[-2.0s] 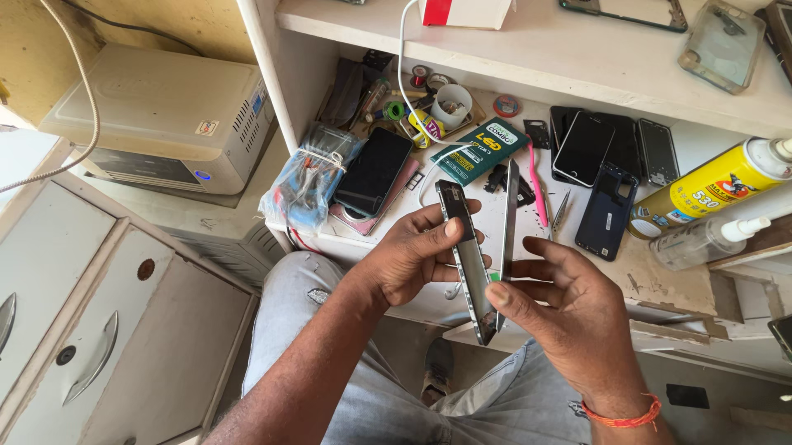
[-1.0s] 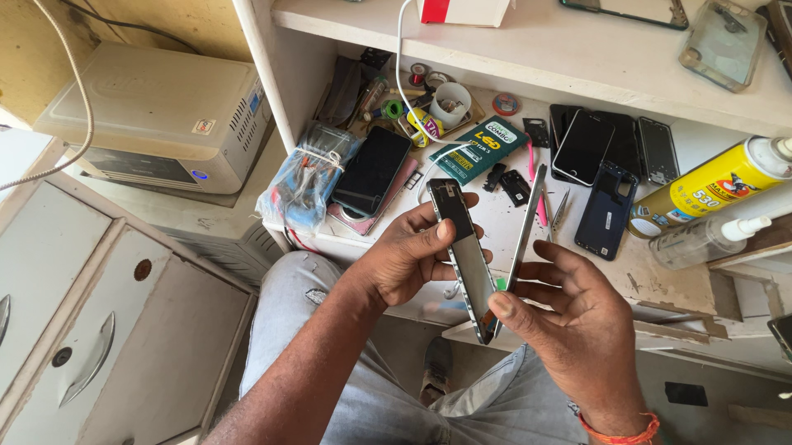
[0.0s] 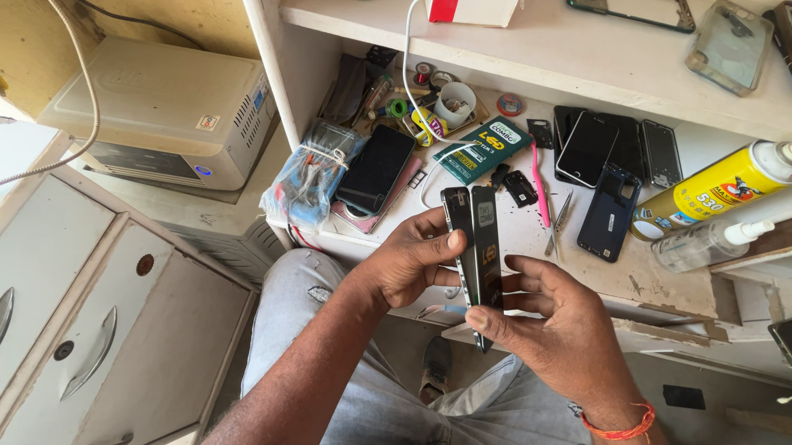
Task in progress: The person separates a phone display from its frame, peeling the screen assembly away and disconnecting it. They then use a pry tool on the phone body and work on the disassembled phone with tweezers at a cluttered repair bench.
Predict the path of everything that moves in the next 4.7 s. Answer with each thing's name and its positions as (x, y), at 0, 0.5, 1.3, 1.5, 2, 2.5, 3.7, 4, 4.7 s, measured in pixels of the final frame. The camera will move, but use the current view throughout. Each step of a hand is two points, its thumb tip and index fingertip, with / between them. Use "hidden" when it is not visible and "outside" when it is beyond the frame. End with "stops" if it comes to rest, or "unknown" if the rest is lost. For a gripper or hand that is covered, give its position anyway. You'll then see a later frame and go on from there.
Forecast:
phone body with exposed battery and circuit board: (462, 263) (464, 275) (469, 273) (478, 268) (447, 292) (449, 294) (449, 293) hidden hidden
phone display panel with printed LED film: (486, 265) (476, 272) (474, 273) (483, 268) (451, 290) (453, 292) (452, 292) (444, 298) (449, 301)
left hand: (458, 235)/(477, 219) (464, 242)/(479, 225) (479, 254)/(475, 241) (491, 262)/(469, 243) (421, 254)/(467, 231) (412, 253)/(474, 237) (406, 268)/(479, 236) (389, 274)/(478, 239) (390, 260)/(474, 252)
right hand: (480, 315)/(499, 264) (469, 327)/(481, 259) (456, 328)/(478, 297) (473, 317)/(478, 303) (473, 348)/(454, 314) (469, 349)/(458, 325) (489, 316)/(483, 314) (512, 326)/(496, 311) (492, 332)/(479, 319)

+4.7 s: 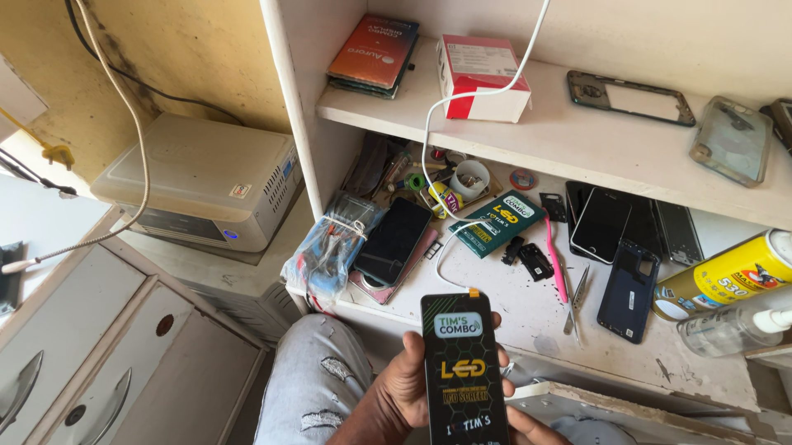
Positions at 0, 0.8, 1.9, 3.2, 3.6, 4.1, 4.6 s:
phone body with exposed battery and circuit board: hidden hidden hidden hidden hidden (458, 359) (511, 360)
phone display panel with printed LED film: (464, 375) (468, 353) (482, 366) (483, 367) (469, 370) (461, 359) hidden
left hand: (405, 334)/(490, 326) (421, 297)/(495, 313) (474, 333)/(506, 338) (471, 335)/(507, 339) (456, 331)/(491, 343) (417, 317)/(469, 330) (470, 304)/(485, 333)
right hand: (510, 411)/(496, 394) (489, 444)/(493, 391) (518, 422)/(515, 399) (513, 421)/(503, 402) (498, 429)/(491, 404) (449, 435)/(474, 374) (552, 410)/(516, 365)

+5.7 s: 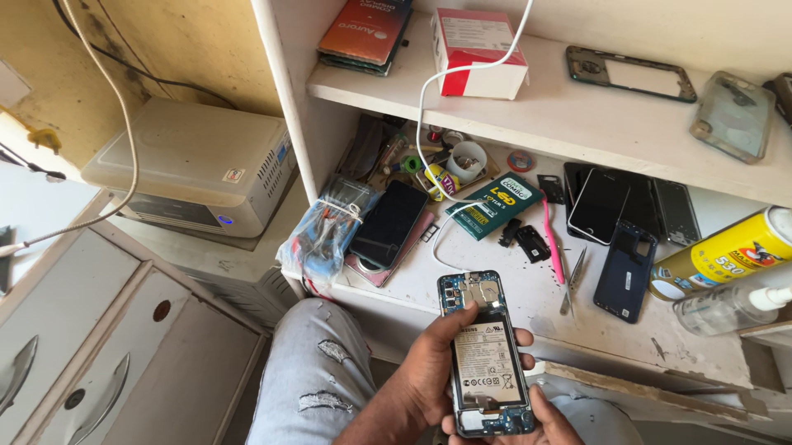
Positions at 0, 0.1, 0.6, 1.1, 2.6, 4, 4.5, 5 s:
phone body with exposed battery and circuit board: (485, 354) (488, 353) (491, 353) (510, 344) (482, 367) (473, 334) stops
phone display panel with printed LED film: hidden hidden hidden hidden (489, 367) (615, 406) (620, 422) (631, 432)
left hand: (467, 306)/(505, 316) (470, 306)/(514, 327) (473, 312)/(501, 335) (432, 290)/(464, 313) (483, 354)/(491, 320) (460, 352)/(473, 272) (460, 376)/(481, 269) (464, 381)/(484, 265)
right hand: (539, 380)/(474, 366) (540, 377)/(476, 367) (543, 377)/(484, 356) (540, 373)/(509, 355) (487, 416)/(494, 388) (526, 432)/(571, 353) (523, 441)/(578, 355) outside/(581, 356)

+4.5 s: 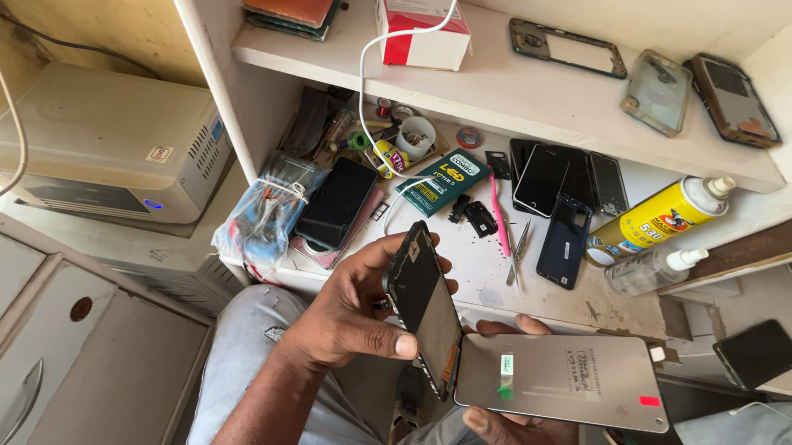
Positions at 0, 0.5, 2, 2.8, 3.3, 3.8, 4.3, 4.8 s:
phone body with exposed battery and circuit board: (424, 309) (424, 311) (416, 305) (415, 305) (421, 275) (427, 239) (439, 243) (448, 244)
phone display panel with printed LED film: (559, 381) (569, 388) (568, 378) (568, 346) (531, 282) (506, 251) (502, 260) (510, 238)
left hand: (410, 352)/(430, 246) (414, 357)/(433, 241) (394, 341)/(419, 234) (393, 338)/(418, 238) (404, 270)/(413, 232) (409, 222)/(429, 221) (420, 233)/(436, 217) (437, 232)/(444, 218)
right hand: (474, 407)/(523, 322) (478, 412)/(526, 323) (481, 396)/(534, 317) (486, 390)/(528, 301) (474, 336)/(502, 269) (458, 291)/(489, 243) (454, 303)/(491, 238) (472, 281)/(496, 233)

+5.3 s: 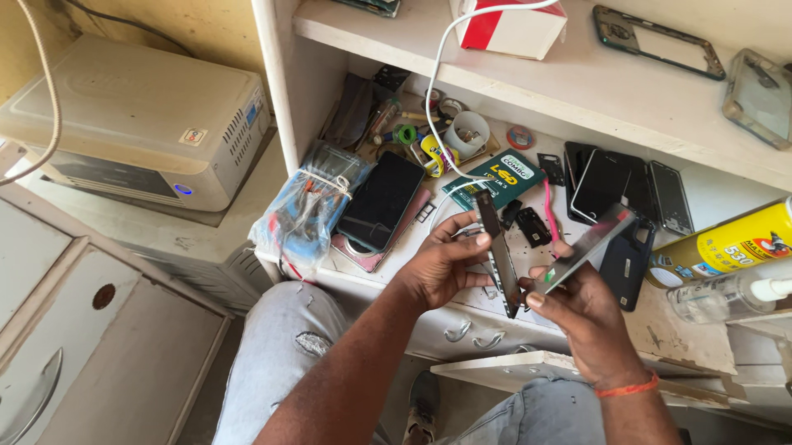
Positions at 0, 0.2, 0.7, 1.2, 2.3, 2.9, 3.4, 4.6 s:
phone body with exposed battery and circuit board: (497, 253) (496, 251) (495, 250) (496, 256) (494, 253) (503, 264) (523, 250) (507, 244)
phone display panel with printed LED film: (582, 252) (599, 267) (605, 301) (614, 286) (613, 275) (543, 250) (570, 249) (613, 296)
left hand: (484, 240)/(486, 216) (479, 239)/(487, 214) (477, 236)/(486, 213) (476, 243)/(485, 219) (474, 239)/(485, 220) (502, 247)/(491, 218) (554, 229)/(492, 205) (528, 216)/(475, 219)
right hand: (538, 300)/(552, 249) (538, 310)/(573, 251) (526, 322)/(593, 267) (537, 310)/(590, 264) (539, 310)/(589, 254) (520, 302)/(525, 251) (546, 294)/(527, 259) (561, 299)/(558, 265)

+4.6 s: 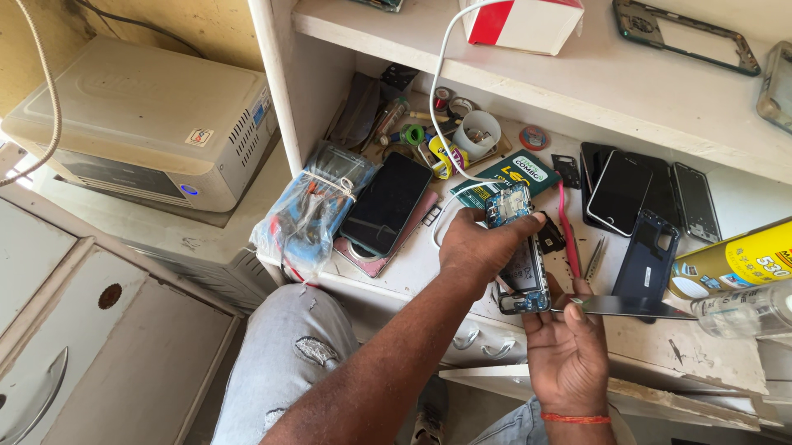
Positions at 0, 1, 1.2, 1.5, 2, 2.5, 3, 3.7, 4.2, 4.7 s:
phone body with exposed battery and circuit board: (517, 250) (517, 249) (517, 246) (518, 250) (513, 256) (501, 259) (495, 255) (501, 261) stops
phone display panel with printed LED film: (631, 307) (592, 303) (618, 287) (600, 265) (592, 267) (592, 276) (586, 283) (554, 274) (520, 260) (510, 260)
left hand: (540, 220)/(485, 222) (532, 217)/(479, 219) (534, 216)/(487, 212) (540, 225)/(494, 211) (531, 228)/(491, 219) (496, 243)/(499, 212) (486, 243)/(491, 212) (497, 247)/(501, 216) (496, 255)/(503, 220) (496, 262)/(502, 227)
right hand: (575, 309)/(572, 273) (588, 306)/(584, 294) (574, 307)/(567, 271) (556, 301)/(550, 259) (558, 297)/(550, 257) (530, 319)/(560, 260) (521, 323)/(558, 266) (510, 320)/(534, 265) (494, 323)/(502, 275) (487, 322)/(496, 277)

